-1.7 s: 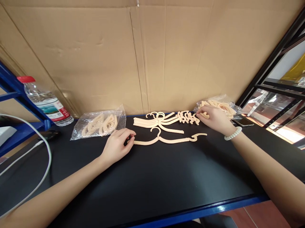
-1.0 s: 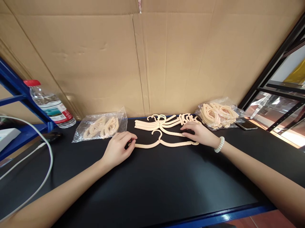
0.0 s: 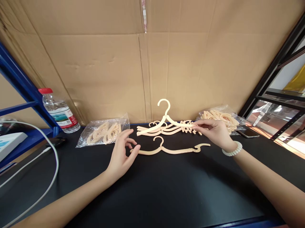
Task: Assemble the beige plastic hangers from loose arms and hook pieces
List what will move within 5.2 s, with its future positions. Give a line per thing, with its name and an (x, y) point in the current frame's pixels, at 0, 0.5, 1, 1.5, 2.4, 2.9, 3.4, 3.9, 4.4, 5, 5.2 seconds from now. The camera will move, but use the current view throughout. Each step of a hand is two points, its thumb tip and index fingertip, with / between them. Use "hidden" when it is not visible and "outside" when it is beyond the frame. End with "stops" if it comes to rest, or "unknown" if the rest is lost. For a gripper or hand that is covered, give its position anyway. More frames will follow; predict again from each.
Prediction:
beige hanger body: (165, 117) (158, 130) (157, 129) (157, 129) (158, 131) (158, 130) (158, 130) stops
small beige hook piece: hidden hidden (195, 127) (200, 121) (189, 127) (188, 126) (190, 119) (193, 125) (189, 131) stops
left hand: (137, 145)/(134, 131) (137, 144)/(140, 144) stops
right hand: (193, 127)/(192, 126) (189, 132)/(189, 130) (195, 133)/(191, 132) (199, 120)/(197, 122) (190, 128)/(187, 128) (191, 125)/(191, 126) (189, 129)/(188, 127) (190, 132)/(190, 132) (188, 136)/(191, 137) (187, 138)/(192, 138) (187, 138)/(191, 139)

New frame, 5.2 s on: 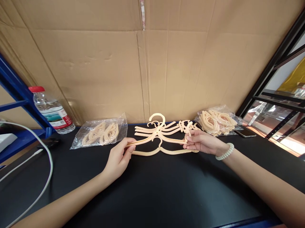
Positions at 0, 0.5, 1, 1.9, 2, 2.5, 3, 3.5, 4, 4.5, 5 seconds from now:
beige hanger body: (158, 133) (158, 133) (150, 125) (160, 149) stops
small beige hook piece: (188, 132) (190, 129) (197, 124) (199, 149) (199, 148) (199, 145) (193, 147) (193, 145) (192, 142) (194, 139) (194, 139)
left hand: (135, 146)/(136, 144) (135, 145)/(136, 145) (133, 143)/(134, 143) (135, 156)/(132, 157) (136, 157)/(133, 159) (135, 155)/(137, 156) (141, 156)/(143, 158) (140, 154)/(144, 155) (139, 152)/(144, 151) (136, 152)/(143, 150) (136, 151)/(142, 151)
right hand: (186, 139)/(191, 139) (183, 138)/(188, 139) (191, 126)/(189, 125) (198, 148)/(199, 148) (197, 147)/(199, 147) (198, 144)/(200, 145) (193, 154)/(191, 152) (191, 150)/(190, 149) (188, 147)/(187, 145) (189, 135)/(188, 136) (196, 127)/(194, 127)

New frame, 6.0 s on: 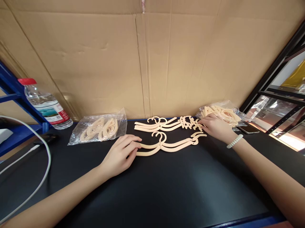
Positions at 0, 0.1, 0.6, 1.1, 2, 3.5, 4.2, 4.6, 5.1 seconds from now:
beige hanger body: (160, 128) (160, 128) (160, 128) (162, 130) (154, 121) (153, 132) (157, 136) (155, 127) (159, 140)
small beige hook piece: hidden hidden (195, 124) (202, 118) (195, 128) (197, 126) (196, 126) (199, 123) (199, 134)
left hand: (136, 148)/(141, 148) (136, 148)/(141, 149) (136, 146)/(141, 145) (140, 133)/(144, 133) (135, 132)/(135, 132) (137, 142)/(141, 139) (138, 144)/(144, 142) (137, 143)/(143, 138) (138, 149)/(136, 154)
right hand: (201, 125)/(199, 125) (198, 127)/(198, 125) (197, 125)/(195, 128) (202, 118)/(201, 119) (199, 131)/(200, 127) (194, 132)/(192, 134) (190, 138)/(193, 138) (190, 134)/(189, 135) (205, 132)/(203, 130)

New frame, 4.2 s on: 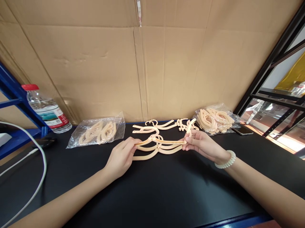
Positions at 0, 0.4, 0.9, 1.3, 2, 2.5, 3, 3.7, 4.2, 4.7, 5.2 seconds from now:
beige hanger body: (153, 138) (151, 130) (156, 142) (159, 146) (156, 143) stops
small beige hook piece: (190, 128) (193, 125) (194, 135) stops
left hand: (135, 146)/(141, 144) (135, 145)/(140, 140) (135, 151)/(133, 155) (134, 159)/(134, 165) (143, 159)/(151, 151) (141, 155)/(147, 152) (142, 154)/(147, 152) (140, 156)/(147, 154) (140, 158)/(148, 154) stops
right hand: (184, 139)/(188, 140) (184, 135)/(184, 136) (199, 134)/(197, 132) (194, 141)/(194, 142) (175, 154)/(168, 140) (179, 148)/(171, 144) (179, 150)/(178, 151) (177, 154)/(172, 148) (176, 156)/(170, 151) (175, 155)/(171, 153) (174, 155)/(170, 154)

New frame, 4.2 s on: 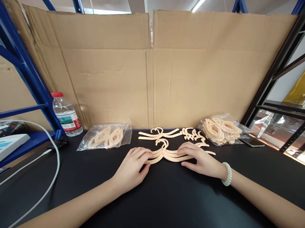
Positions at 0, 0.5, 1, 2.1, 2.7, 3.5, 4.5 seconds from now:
beige hanger body: (162, 135) (162, 135) (162, 135) (162, 135) (162, 136) (161, 122) (163, 138)
small beige hook piece: hidden hidden hidden (188, 135) (187, 133) (197, 121) (198, 135)
left hand: (147, 162)/(155, 159) (148, 163)/(155, 160) (147, 164)/(156, 160) (144, 144)/(150, 140) (150, 142)/(150, 137) (146, 134)/(147, 134) (147, 153)/(149, 152)
right hand: (183, 163)/(177, 157) (182, 162)/(178, 159) (182, 162)/(177, 160) (191, 136)/(188, 137) (186, 140)/(187, 138) (198, 119)/(197, 120) (188, 141)/(190, 142)

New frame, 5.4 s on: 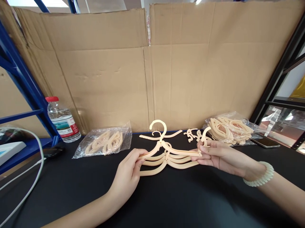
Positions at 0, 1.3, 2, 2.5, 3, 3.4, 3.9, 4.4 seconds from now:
beige hanger body: (161, 143) (162, 145) (162, 145) (162, 145) (153, 153) (150, 158) (152, 160) (153, 163)
small beige hook piece: (204, 137) (204, 133) (201, 135) (200, 133) (194, 137) (201, 140) (196, 145) (195, 146)
left hand: (142, 157)/(149, 156) (140, 159)/(148, 158) (141, 158)/(147, 157) (142, 158)/(148, 158) (149, 162)/(151, 160) (148, 164)/(146, 170) (149, 165)/(149, 169) (149, 167)/(150, 171)
right hand: (200, 148)/(201, 149) (199, 146)/(202, 148) (199, 149)/(203, 151) (197, 146)/(202, 148) (193, 155)/(196, 154) (193, 155)/(196, 155) (193, 156)/(196, 162) (192, 161)/(197, 162)

